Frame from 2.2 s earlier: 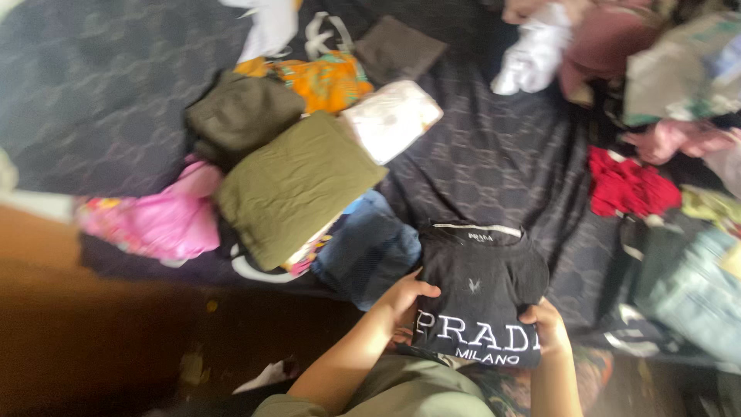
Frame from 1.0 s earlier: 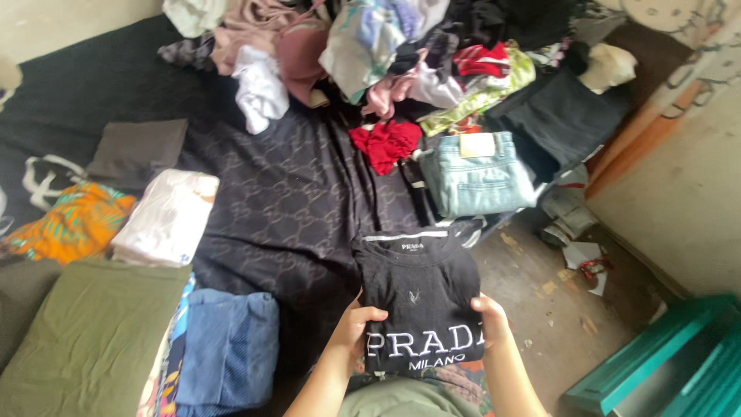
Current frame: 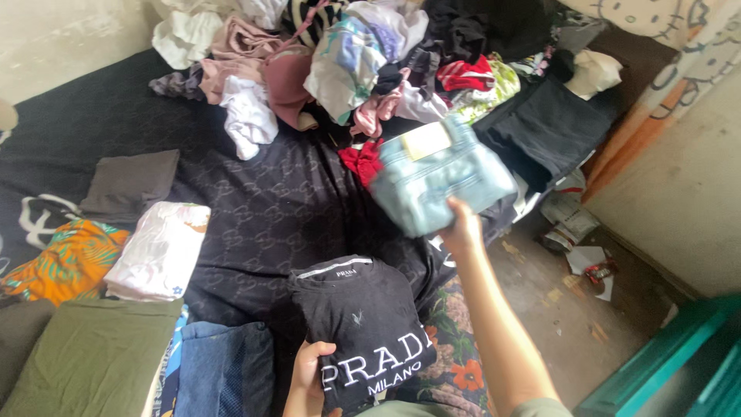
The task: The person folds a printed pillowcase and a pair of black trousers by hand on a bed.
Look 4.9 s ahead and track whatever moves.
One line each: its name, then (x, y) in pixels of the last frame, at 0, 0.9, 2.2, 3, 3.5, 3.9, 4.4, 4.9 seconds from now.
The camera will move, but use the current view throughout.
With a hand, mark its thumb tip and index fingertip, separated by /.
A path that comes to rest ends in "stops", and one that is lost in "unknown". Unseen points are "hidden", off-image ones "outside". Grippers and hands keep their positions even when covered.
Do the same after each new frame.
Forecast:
black Prada T-shirt: (364, 334) (505, 162) (496, 180) stops
folded light blue denim shorts: (440, 174) (396, 211) (422, 218) (430, 222) stops
floral printed pillowcase: (361, 56) (361, 56) (361, 56) (361, 56) (373, 63) (297, 258) (347, 308) (371, 322)
left hand: (329, 345)/(336, 320) (468, 179)/(475, 178) (385, 249)/(353, 236) (336, 266)/(313, 250) (340, 269)/(317, 253) (295, 270)/(296, 256) (319, 326)/(345, 300) (295, 332)/(323, 308)
right hand: (453, 201)/(447, 191) (554, 196)/(532, 189) (443, 230)/(471, 201) (349, 157)/(349, 132) (345, 132)/(336, 122) (347, 288)/(351, 297) (374, 350)/(376, 302) (417, 308)/(406, 289)

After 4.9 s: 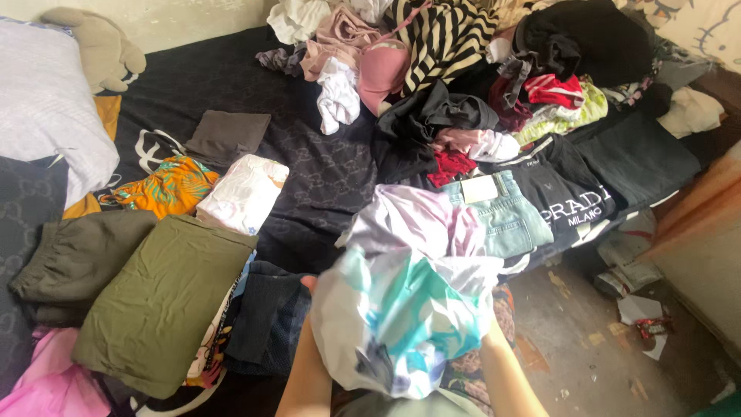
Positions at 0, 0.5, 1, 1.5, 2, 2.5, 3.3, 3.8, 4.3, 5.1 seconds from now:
floral printed pillowcase: (405, 290) (450, 310) (424, 262) (379, 270) (342, 268) (392, 245) (459, 216) (445, 248) (391, 34) (374, 59)
left hand: (347, 270)/(371, 260) (393, 297)/(415, 327) (312, 231)/(322, 218) (263, 192)/(288, 172) (271, 185)/(306, 166) (230, 173)/(247, 161) (287, 171)/(276, 160) (262, 206)/(284, 205) outside outside
right hand: (451, 288)/(443, 269) (460, 286)/(452, 266) (500, 261)/(496, 240) (510, 270)/(499, 261) (386, 260)/(379, 217) (478, 200)/(470, 199) (669, 140)/(634, 156) (661, 169)/(675, 167) outside outside

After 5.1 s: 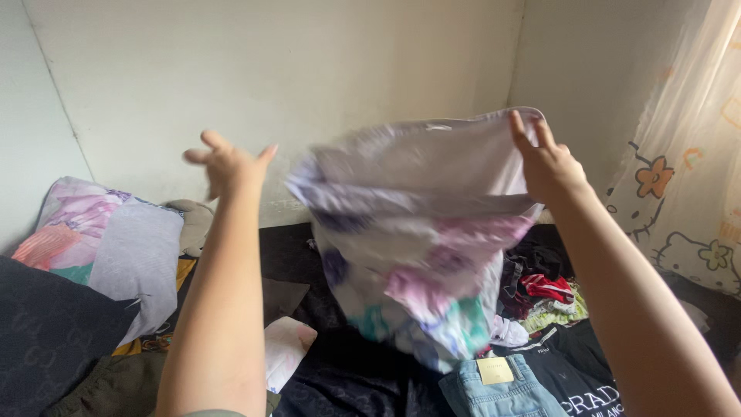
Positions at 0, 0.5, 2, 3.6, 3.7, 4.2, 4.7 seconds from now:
floral printed pillowcase: (417, 243) (453, 298) (419, 239) outside outside (464, 372) (457, 364)
left hand: (275, 153)/(212, 144) (441, 263)/(444, 254) (260, 137)/(254, 149) outside outside (335, 325)/(341, 328) outside
right hand: (539, 170)/(516, 113) (484, 175)/(489, 172) (597, 139)/(580, 144) (707, 414)/(707, 386) outside (563, 297)/(569, 290) outside/(583, 410)

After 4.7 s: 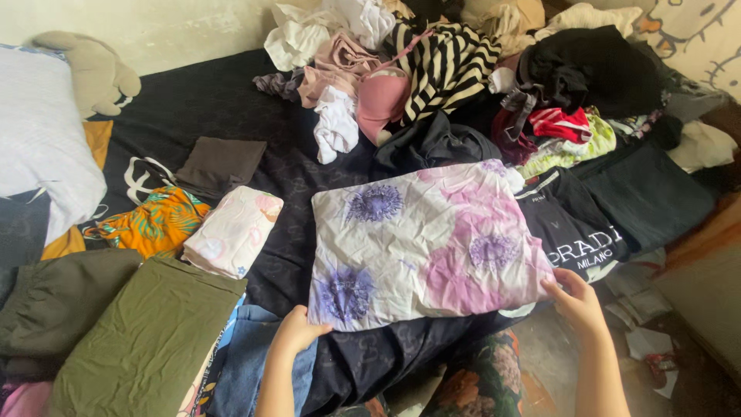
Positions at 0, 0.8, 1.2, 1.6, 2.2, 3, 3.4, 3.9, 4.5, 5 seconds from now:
floral printed pillowcase: (426, 243) (420, 181) (414, 229) (415, 227) (384, 341) (368, 287) (378, 270) (362, 275) (441, 283) (457, 267)
left hand: (329, 327)/(310, 316) (224, 159)/(203, 130) (177, 138)/(164, 112) (242, 148)/(236, 149) (394, 205)/(387, 196) (310, 206)/(320, 191) (269, 175)/(277, 166) (351, 186)/(366, 170) (352, 322)/(343, 290) (305, 289)/(303, 285)
right hand: (547, 286)/(548, 277) (650, 122)/(652, 119) (644, 152)/(652, 124) (581, 158)/(576, 154) (405, 234)/(399, 221) (463, 266)/(479, 230) (479, 230)/(499, 221) (393, 264)/(411, 178) (446, 191)/(436, 173) (576, 169)/(577, 145)

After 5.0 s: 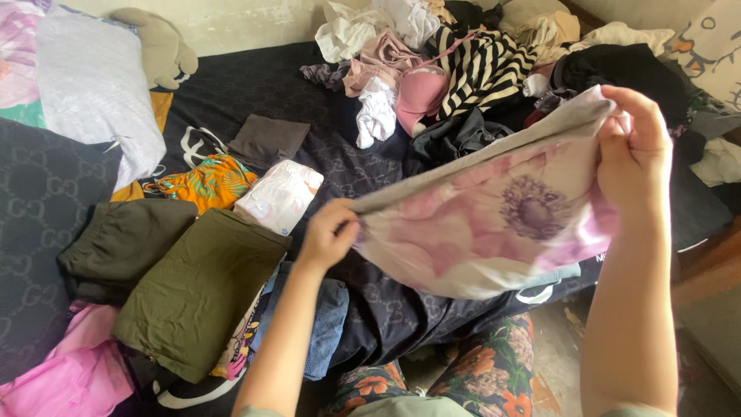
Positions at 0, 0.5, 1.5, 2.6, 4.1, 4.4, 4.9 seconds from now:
floral printed pillowcase: (492, 208) (389, 242) (419, 243) (476, 270) (473, 181) (468, 192) (492, 226)
left hand: (356, 225)/(355, 222) (381, 195)/(366, 185) (400, 247)/(401, 218) (323, 226)/(324, 217) (243, 90)/(252, 101) (230, 104)/(256, 111) (299, 195)/(284, 190)
right hand: (604, 128)/(606, 105) (453, 195)/(441, 186) (467, 212)/(460, 199) (623, 292)/(619, 291) (706, 152)/(707, 146) (706, 156)/(711, 150) (714, 204)/(715, 190)

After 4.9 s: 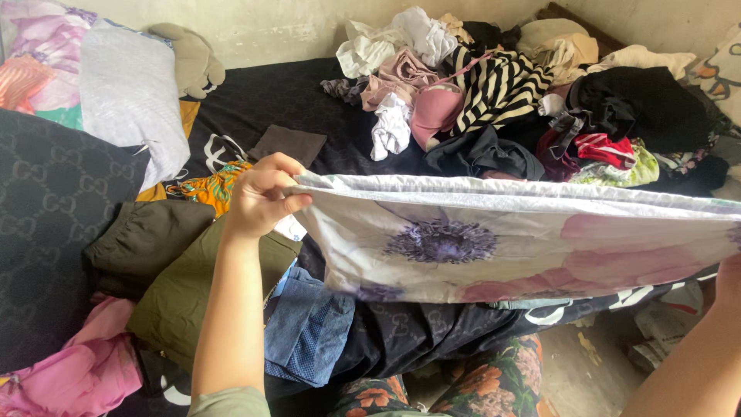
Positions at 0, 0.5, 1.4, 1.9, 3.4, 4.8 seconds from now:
floral printed pillowcase: (498, 241) (478, 248) (441, 235) (439, 225) (415, 282) (417, 285)
left hand: (310, 201)/(297, 195) (315, 150)/(313, 141) (439, 187)/(438, 164) (370, 159)/(376, 142) (416, 290)/(416, 258) (372, 295)/(380, 285)
right hand: (724, 231)/(726, 217) (687, 190)/(694, 185) (469, 198)/(453, 174) (492, 193)/(502, 171) (416, 282)/(429, 255) (428, 289)/(434, 266)

